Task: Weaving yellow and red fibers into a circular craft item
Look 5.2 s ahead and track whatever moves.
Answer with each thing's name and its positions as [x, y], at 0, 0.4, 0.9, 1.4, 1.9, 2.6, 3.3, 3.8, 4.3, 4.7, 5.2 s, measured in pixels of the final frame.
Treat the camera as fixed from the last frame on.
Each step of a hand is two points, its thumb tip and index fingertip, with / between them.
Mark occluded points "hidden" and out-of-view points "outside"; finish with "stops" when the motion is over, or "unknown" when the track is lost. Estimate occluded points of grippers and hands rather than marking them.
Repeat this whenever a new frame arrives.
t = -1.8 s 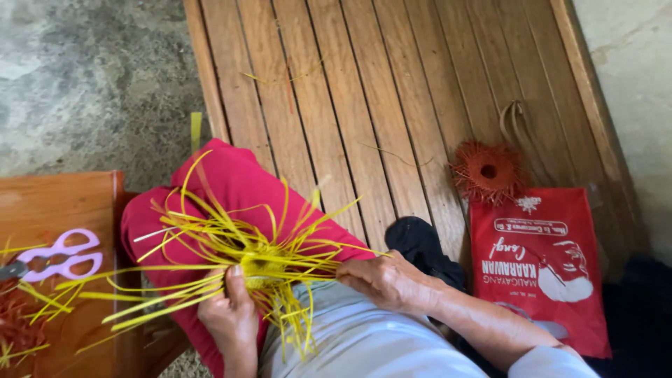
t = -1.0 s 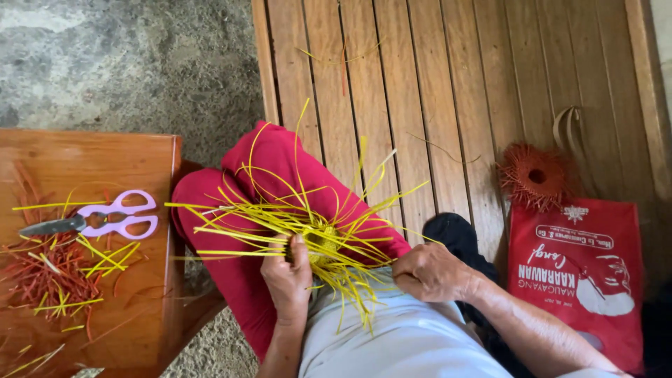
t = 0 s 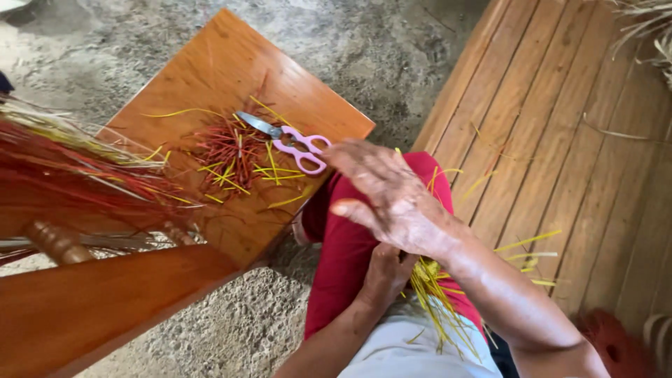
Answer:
yellow woven fiber piece: [425, 271] [409, 246] [407, 247] [398, 248] [396, 252] [411, 261] stops
short yellow fiber strip: [184, 111] [184, 111] [184, 111] [184, 111] [170, 60] outside [367, 241] [361, 264] [353, 264] [364, 263] [327, 257]
left hand: [420, 254]/[413, 244] [404, 239]/[399, 240] [394, 237]/[393, 244] [287, 146]/[286, 134] [175, 114]/[183, 104] [66, 78]/[56, 67] [338, 249]/[333, 241] [328, 273]/[326, 268] [340, 268]/[341, 263] [332, 283]/[338, 272] [310, 304]/[319, 279]
right hand: [336, 212]/[327, 154] [380, 280]/[415, 214] [392, 280]/[428, 225] [386, 269]/[419, 222] [399, 268]/[422, 219] [438, 257]/[437, 236] [449, 259]/[443, 240] [440, 278]/[435, 265] [420, 284]/[417, 269] [444, 252]/[444, 245] [594, 172]/[597, 174]

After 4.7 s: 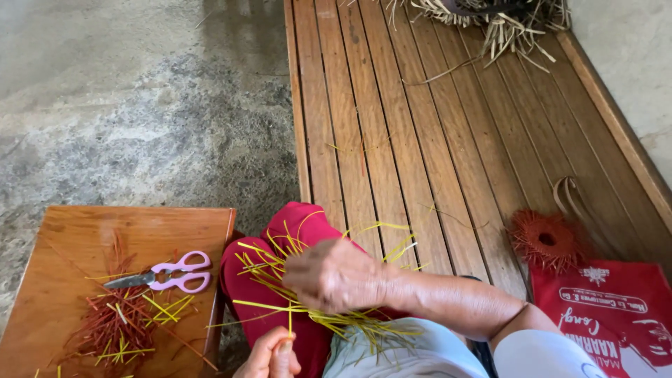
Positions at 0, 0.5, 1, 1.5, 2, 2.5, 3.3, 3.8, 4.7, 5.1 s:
yellow woven fiber piece: [331, 305] [331, 305] [331, 305] [313, 292] [313, 288] [328, 293] [327, 293] [319, 289] [322, 298] [320, 296]
short yellow fiber strip: [290, 318] [266, 329] [281, 315] [291, 318] [299, 306] hidden hidden hidden hidden hidden
left hand: [283, 349]/[286, 335] outside/[260, 358] [272, 336]/[268, 328] [280, 341]/[277, 333] [303, 320]/[294, 306] [310, 309]/[309, 301] [309, 308]/[308, 301] [309, 311]/[309, 301] [310, 307]/[311, 298] [309, 303]/[311, 299]
right hand: [300, 289]/[296, 284] [401, 138]/[404, 139] [302, 289]/[301, 286] [305, 300]/[307, 296] [307, 303]/[303, 299] [331, 253]/[333, 254] [320, 289]/[318, 279] [313, 312]/[294, 297] [308, 303]/[302, 299] [313, 307]/[296, 300]

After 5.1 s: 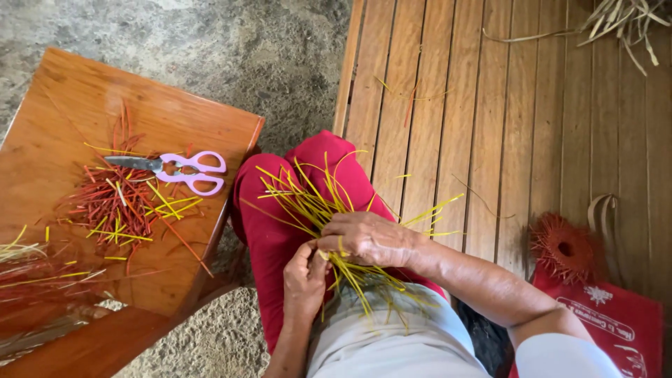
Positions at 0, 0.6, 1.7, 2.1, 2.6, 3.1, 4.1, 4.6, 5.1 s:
right hand: [337, 257]/[321, 245] [331, 247]/[326, 244] [350, 257]/[326, 247] [322, 245]/[325, 242] [341, 251]/[332, 247] [324, 240]/[323, 236] [332, 235]/[336, 233] [350, 248]/[346, 241] [370, 269]/[371, 265]

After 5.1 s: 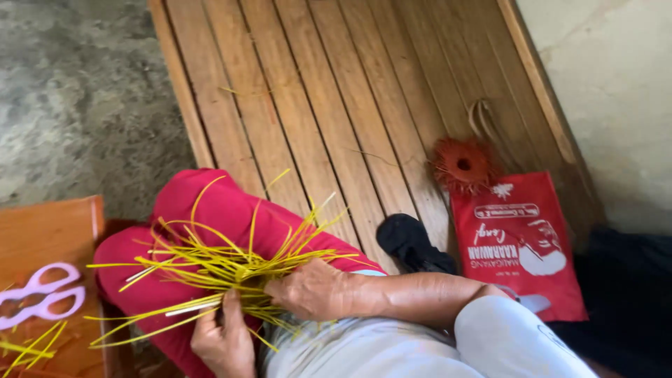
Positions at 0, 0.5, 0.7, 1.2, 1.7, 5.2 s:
yellow woven fiber piece: [250, 283] [256, 284] [255, 284] [252, 270] [247, 253] [263, 240]
left hand: [233, 296]/[223, 292] [229, 294]/[225, 293] [232, 294]/[227, 291] [233, 282]/[227, 277] [218, 282]/[210, 278] [261, 263]/[257, 264]
right hand: [280, 299]/[280, 294] [343, 286]/[341, 290] [343, 292]/[347, 297] [345, 285]/[354, 288] [360, 284]/[361, 278] outside

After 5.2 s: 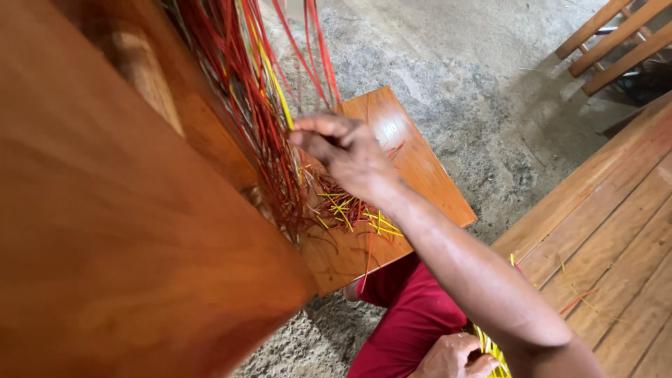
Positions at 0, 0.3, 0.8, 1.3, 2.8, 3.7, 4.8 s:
yellow woven fiber piece: [489, 352] [483, 359] [466, 356] [491, 347] outside stops
long yellow fiber strip: [277, 89] [336, 160] [454, 143] [332, 259] [538, 329] [578, 320] outside
left hand: [486, 364]/[478, 359] [474, 353]/[461, 354] [463, 346]/[460, 337] [478, 337]/[474, 328] [503, 324]/[499, 333] [485, 333]/[508, 329] [491, 363]/[486, 372]
right hand: [304, 141]/[289, 130] [367, 204]/[350, 187] [653, 311]/[647, 301] outside [580, 374]/[580, 341] [651, 324]/[649, 318] outside/[551, 371]

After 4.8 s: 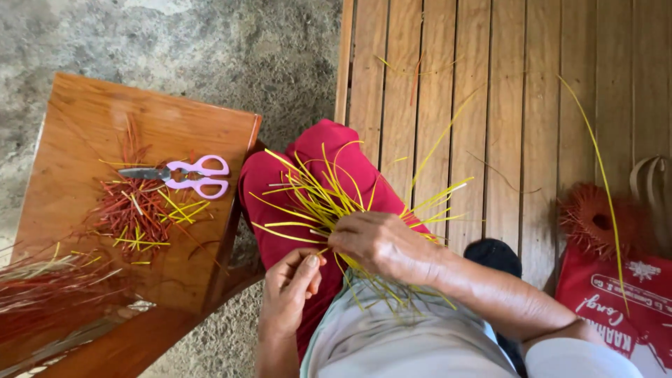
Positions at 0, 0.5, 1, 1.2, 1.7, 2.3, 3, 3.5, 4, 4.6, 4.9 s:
long yellow fiber strip: [462, 107] [473, 75] [467, 72] [470, 74] [455, 66] [459, 63] [466, 59] [474, 58] [469, 57] [475, 56] [477, 58]
left hand: [314, 259]/[324, 264] [275, 260]/[278, 260] [324, 261]/[320, 247] [331, 252]/[327, 242] [330, 250]/[331, 244] [329, 249]/[332, 245] [328, 250]/[332, 246] [331, 252]/[330, 246] stops
right hand: [341, 252]/[332, 243] [341, 241]/[340, 235] [337, 242]/[336, 236] [337, 241]/[337, 235] [343, 234]/[339, 216] [346, 252]/[333, 235] [353, 248]/[334, 228] [333, 247]/[325, 241] [346, 257]/[334, 250] [331, 242]/[327, 236] [333, 245]/[331, 240]

